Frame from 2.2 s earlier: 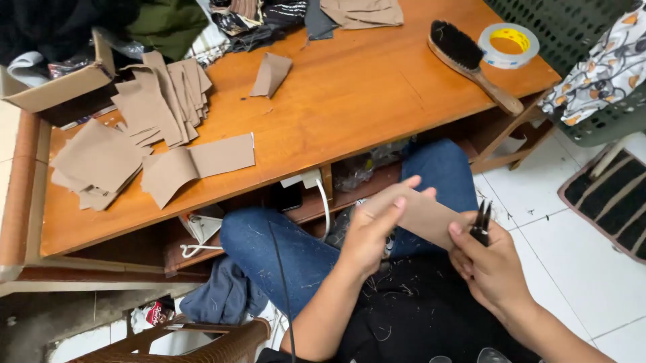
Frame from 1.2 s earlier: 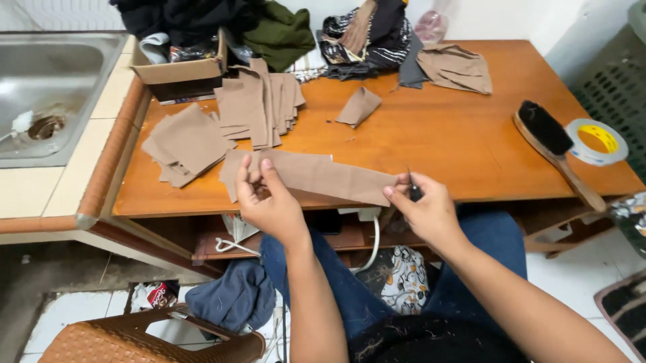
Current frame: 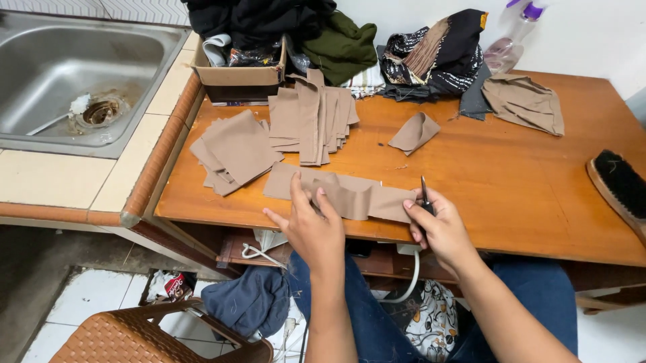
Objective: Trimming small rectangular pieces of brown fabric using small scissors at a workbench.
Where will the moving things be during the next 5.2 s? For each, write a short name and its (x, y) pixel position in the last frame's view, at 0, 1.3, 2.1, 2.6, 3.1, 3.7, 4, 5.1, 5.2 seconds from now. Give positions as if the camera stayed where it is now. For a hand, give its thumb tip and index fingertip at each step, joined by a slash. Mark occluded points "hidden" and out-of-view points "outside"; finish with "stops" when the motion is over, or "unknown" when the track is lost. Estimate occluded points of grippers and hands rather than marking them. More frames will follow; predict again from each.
brown fabric strip: (358, 200) (325, 189) stops
brown fabric strip: (414, 133) (414, 133) (414, 133) (435, 175) (471, 280) (467, 305) (493, 296) (553, 333) (568, 358)
small black thread snips: (426, 199) (393, 186) (444, 156) (502, 206) (535, 270) outside outside outside outside
left hand: (320, 193)/(298, 175) (276, 173)/(255, 166) (343, 186)/(342, 181) (458, 251)/(457, 225) (482, 279)/(494, 256) (472, 263)/(497, 263) (433, 241)/(492, 247) (450, 258)/(505, 270) (503, 301)/(532, 337)
right hand: (406, 203)/(406, 199) (379, 204)/(382, 185) (428, 143)/(424, 161) (467, 195)/(491, 217) (527, 361)/outside (520, 356)/outside (566, 340)/outside (613, 362)/outside (621, 355)/outside

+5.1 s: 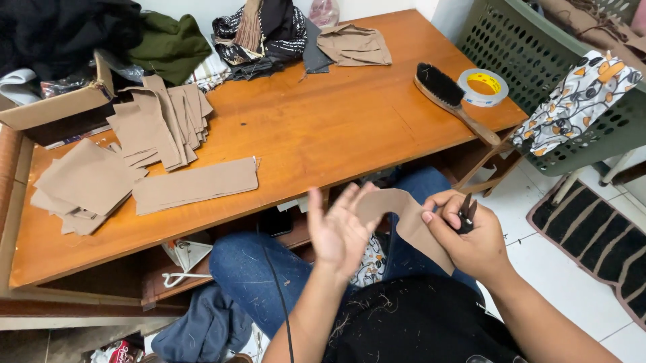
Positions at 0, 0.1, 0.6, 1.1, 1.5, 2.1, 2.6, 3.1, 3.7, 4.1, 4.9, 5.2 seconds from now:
brown fabric strip: (407, 215) (420, 228) (392, 238) (414, 234) (392, 235) (422, 239) (380, 211) (390, 220) (352, 217) (400, 219) (376, 224) (373, 223)
small black thread snips: (465, 215) (468, 212) (461, 234) (466, 215) (457, 232) (463, 215) (475, 213) (471, 206) (461, 226) (463, 213) (464, 229) (431, 259)
left hand: (307, 192)/(358, 183) (362, 208)/(394, 225) (367, 204)/(367, 185) (389, 234)/(470, 242) (315, 204)/(394, 188) (411, 230)/(430, 224) (358, 205)/(369, 177) (356, 206)/(379, 181) (299, 196)/(297, 172) (346, 199)/(408, 210) (396, 235)/(392, 199) (402, 241)/(379, 194)
right hand: (426, 212)/(454, 234) (428, 205)/(454, 230) (419, 233)/(453, 253) (427, 215)/(452, 232) (422, 227)/(447, 245) (433, 216)/(454, 230) (432, 207)/(462, 227) (450, 193)/(456, 211) (417, 241)/(455, 246) (423, 219)/(454, 228) (444, 230)/(436, 256) (434, 237)/(414, 271)

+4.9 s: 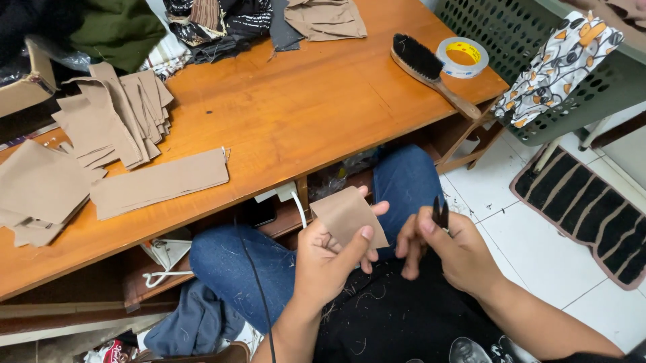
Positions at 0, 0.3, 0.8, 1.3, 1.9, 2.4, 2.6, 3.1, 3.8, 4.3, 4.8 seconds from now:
small black thread snips: (440, 216) (409, 248) (401, 249) (399, 244) stops
left hand: (369, 229)/(365, 189) (376, 234)/(351, 185) (375, 234)/(345, 185) (379, 234)/(348, 186) (380, 236)/(350, 187) (381, 234)/(353, 189) (381, 233)/(352, 189) (382, 234)/(354, 190) (382, 237)/(354, 190) (389, 242)/(361, 192) (391, 243)/(362, 195)
right hand: (419, 219)/(414, 246) (411, 226)/(393, 260) (402, 232)/(406, 269) (402, 230)/(406, 270) (401, 231)/(408, 271) (400, 228)/(408, 269) (399, 230)/(408, 271) (398, 230)/(406, 271) stops

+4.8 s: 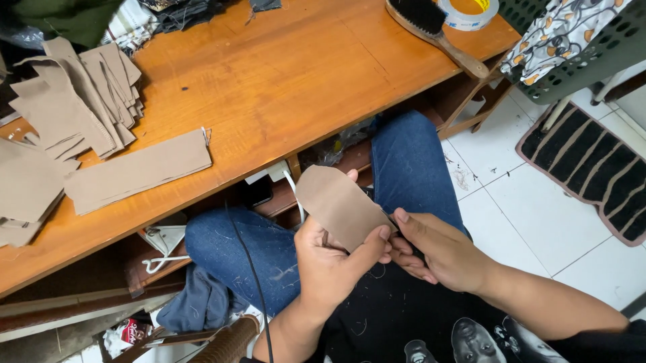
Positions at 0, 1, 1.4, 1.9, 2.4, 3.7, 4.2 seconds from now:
brown fabric strip: (341, 207) (346, 211) (349, 213) (351, 214) (353, 215) (360, 217) (361, 215)
left hand: (386, 231)/(353, 177) (388, 231)/(356, 175) (391, 234)/(360, 177) (394, 235)/(363, 179) (396, 236)/(365, 180) (403, 240)/(371, 182) (405, 238)/(370, 179)

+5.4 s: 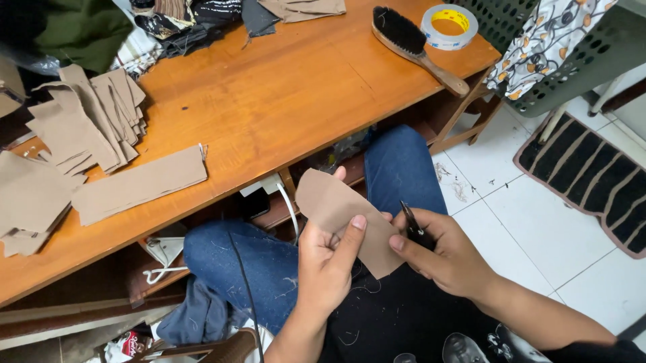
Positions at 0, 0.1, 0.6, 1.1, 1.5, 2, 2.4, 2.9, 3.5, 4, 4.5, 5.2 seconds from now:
brown fabric strip: (345, 215) (342, 216) (338, 217) (341, 216) (342, 215) (346, 216) (348, 216) (346, 218) (349, 218) (356, 221) stops
small black thread snips: (415, 227) (416, 227) (393, 232) (391, 229) (389, 227) (388, 225) (390, 227) (387, 224) (388, 224) (399, 234) (400, 236) (390, 223)
left hand: (360, 219)/(337, 170) (374, 228)/(335, 170) (377, 233)/(318, 166) (377, 234)/(320, 166) (382, 233)/(322, 164) (384, 235)/(325, 165) (384, 236)/(326, 165) (385, 235)/(328, 165) (388, 237)/(329, 164) (394, 239)/(337, 166) stops
right hand: (392, 239)/(402, 249) (391, 237)/(398, 248) (396, 223)/(384, 262) (395, 220)/(398, 266) (392, 221)/(402, 264) (394, 220)/(390, 260) (394, 220)/(400, 262) (392, 217)/(395, 266) (393, 216)/(396, 264) (396, 215)/(405, 266) (393, 216)/(402, 264) (395, 214)/(400, 263)

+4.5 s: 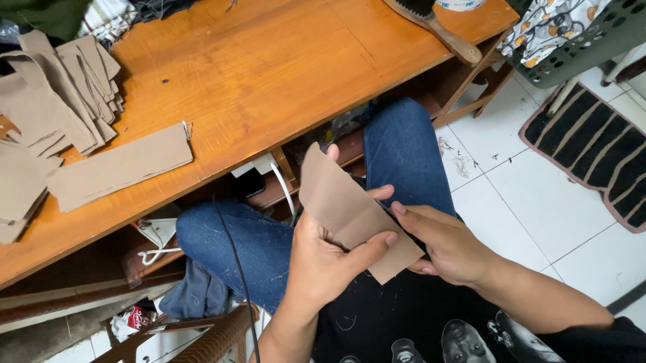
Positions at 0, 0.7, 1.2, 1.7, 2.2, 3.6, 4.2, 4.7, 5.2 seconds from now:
brown fabric strip: (351, 211) (355, 212) (351, 209) (346, 206) (355, 211) (369, 218) stops
small black thread snips: (402, 225) (391, 211) (391, 209) (405, 227) (402, 223) (406, 223) (404, 221) (404, 220) (409, 227)
left hand: (394, 236)/(329, 149) (399, 235)/(334, 148) (398, 235)/(335, 148) (400, 242)/(337, 149) (405, 243)/(341, 150) (413, 250)/(352, 152) (414, 249)/(358, 154) (414, 250)/(356, 153) (415, 255)/(364, 155)
right hand: (395, 204)/(403, 255) (397, 202)/(401, 254) (396, 202)/(400, 249) (400, 198)/(383, 233) (398, 199)/(403, 251) (400, 193)/(367, 226) (399, 193)/(365, 230) (397, 193)/(358, 225) (399, 188)/(365, 221)

